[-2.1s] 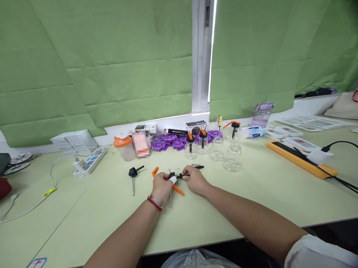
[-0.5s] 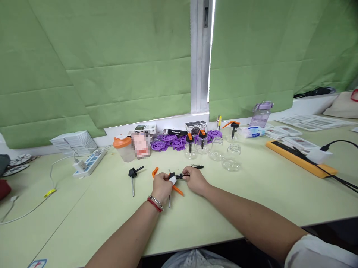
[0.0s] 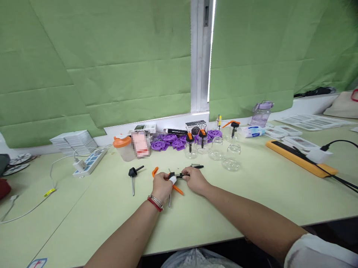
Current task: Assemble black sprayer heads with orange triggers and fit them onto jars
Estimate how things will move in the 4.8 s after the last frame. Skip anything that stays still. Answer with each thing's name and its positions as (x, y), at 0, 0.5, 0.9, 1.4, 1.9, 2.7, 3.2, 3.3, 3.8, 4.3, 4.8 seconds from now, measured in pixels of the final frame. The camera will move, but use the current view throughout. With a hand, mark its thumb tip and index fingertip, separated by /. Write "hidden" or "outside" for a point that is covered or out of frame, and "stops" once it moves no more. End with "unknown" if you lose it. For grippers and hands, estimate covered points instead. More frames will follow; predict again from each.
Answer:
black sprayer head with metal nozzle: (171, 177) (169, 177) (172, 182) (174, 184) hidden hidden hidden hidden (173, 186) stops
black pump tube: (182, 176) (183, 175) (192, 175) (192, 174) (192, 173) hidden hidden hidden hidden (200, 172) (200, 172)
left hand: (175, 179)/(172, 178) (174, 178)/(169, 178) (178, 186)/(174, 182) (177, 182)/(173, 171) (187, 176)/(188, 179) (180, 178)/(181, 178) (179, 178)/(181, 179) (179, 178)/(181, 179) (180, 174)/(181, 176) (183, 161)/(184, 162) (187, 162)/(189, 161)
right hand: (184, 177)/(182, 175) (184, 177)/(182, 176) (192, 176)/(192, 176) (193, 176)/(192, 175) (194, 175)/(193, 174) (192, 182)/(189, 178) (190, 185)/(187, 185) (190, 185)/(187, 185) (191, 184)/(189, 184) (195, 162)/(197, 163) (193, 164)/(193, 165)

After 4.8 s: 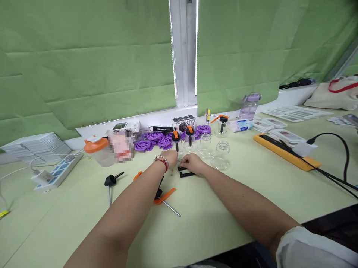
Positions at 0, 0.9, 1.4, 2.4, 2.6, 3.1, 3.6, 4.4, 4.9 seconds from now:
left hand: (174, 164)/(175, 162) (177, 165)/(181, 164) (178, 164)/(180, 164) (179, 170)/(181, 168) (180, 170)/(181, 169) (179, 171)/(180, 169) (180, 170)/(181, 169) (148, 180)/(154, 176) (156, 179)/(163, 177)
right hand: (181, 165)/(181, 166) (190, 164)/(187, 163) (189, 166)/(186, 163) (190, 166)/(191, 167) (185, 165)/(188, 165) (188, 165)/(190, 165) (187, 165)/(189, 166) (173, 173)/(170, 176) (165, 174)/(164, 177)

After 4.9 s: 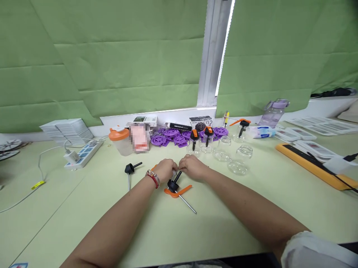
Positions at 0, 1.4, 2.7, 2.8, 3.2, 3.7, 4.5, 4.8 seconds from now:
black sprayer head with metal nozzle: (173, 185) (177, 183) (160, 168) (168, 157) (176, 159) (168, 161) (107, 173) (109, 174)
orange trigger: (182, 192) (171, 202) (152, 173) (149, 169) (153, 171) (151, 173) (146, 178) (146, 178)
clear jar: (194, 148) (194, 148) (194, 148) (194, 148) (194, 148) (194, 148) (189, 145) (182, 157)
black pump tube: (194, 145) (194, 145) (194, 145) (194, 145) (194, 145) (194, 145) (188, 150) (185, 153)
left hand: (172, 173)/(178, 173) (178, 191)/(178, 186) (158, 174)/(157, 170) (154, 170)/(153, 169) (149, 168)/(147, 172) (159, 169)/(163, 162) (107, 181)/(107, 178) (111, 179)/(107, 178)
right hand: (181, 169)/(179, 173) (183, 184)/(185, 183) (164, 172)/(165, 175) (171, 163)/(171, 166) (180, 165)/(180, 167) (174, 162)/(172, 166) (191, 135)/(188, 125) (190, 146)/(189, 134)

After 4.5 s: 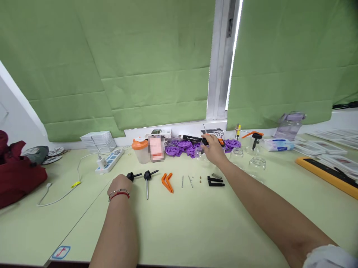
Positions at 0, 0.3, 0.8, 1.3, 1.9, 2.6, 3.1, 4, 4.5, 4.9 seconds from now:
black sprayer head with orange trigger: (205, 141) (206, 149) (184, 177) (179, 179) (178, 178) (176, 178) (176, 177) (167, 171) (175, 172) (176, 181)
clear jar: (202, 155) (196, 166) (182, 208) (180, 209) (178, 207) (176, 205) (176, 205) (176, 193) (194, 181) (197, 179)
black pump tube: (202, 160) (199, 162) (183, 200) (181, 203) (179, 201) (177, 199) (177, 199) (174, 188) (190, 178) (192, 180)
left hand: (130, 183)/(129, 182) (133, 182)/(130, 181) (196, 188)/(195, 171) (187, 181)/(187, 181) (185, 181)/(186, 180) (182, 177)/(184, 179) (181, 176)/(185, 178) (168, 167)/(173, 170) (176, 168)/(177, 168) (179, 169)/(177, 178)
right hand: (203, 145)/(201, 137) (203, 154)/(202, 144) (205, 168)/(202, 160) (203, 169)/(205, 178) (203, 171)/(204, 176) (203, 174)/(203, 174) (204, 169)/(205, 177) (204, 180)/(202, 183) (200, 175)/(198, 177) (201, 187)/(199, 168)

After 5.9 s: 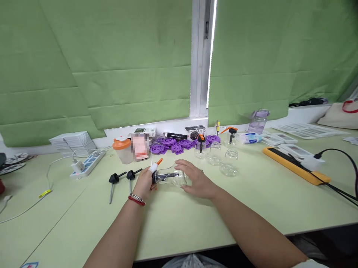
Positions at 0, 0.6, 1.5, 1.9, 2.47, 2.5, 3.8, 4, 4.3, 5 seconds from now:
black sprayer head with orange trigger: (154, 176) (150, 175) (146, 172) (151, 174) (155, 176) (155, 176) (172, 181) stops
clear jar: (174, 176) (170, 175) (182, 167) (211, 164) (215, 160) stops
black pump tube: (169, 176) (162, 174) (161, 168) (167, 171) (172, 171) (172, 171) (183, 182) stops
left hand: (157, 163)/(158, 173) (153, 163)/(154, 172) (147, 161)/(146, 170) (152, 163)/(150, 172) (154, 164)/(156, 171) (155, 165)/(156, 171) (179, 182)/(175, 181) (180, 187)/(174, 184) (180, 186)/(173, 183) (179, 185)/(171, 183)
right hand: (183, 184)/(174, 168) (175, 187)/(169, 172) (192, 175)/(188, 166) (208, 172)/(217, 162) (211, 170)/(226, 155) (211, 169)/(226, 154) (186, 183)/(184, 179) stops

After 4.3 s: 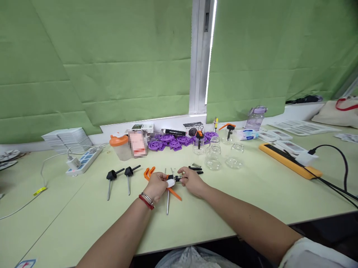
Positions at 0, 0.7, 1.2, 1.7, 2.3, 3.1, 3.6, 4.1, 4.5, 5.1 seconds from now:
left hand: (179, 182)/(172, 179) (178, 181)/(170, 180) (176, 181)/(169, 179) (171, 181)/(168, 179) stops

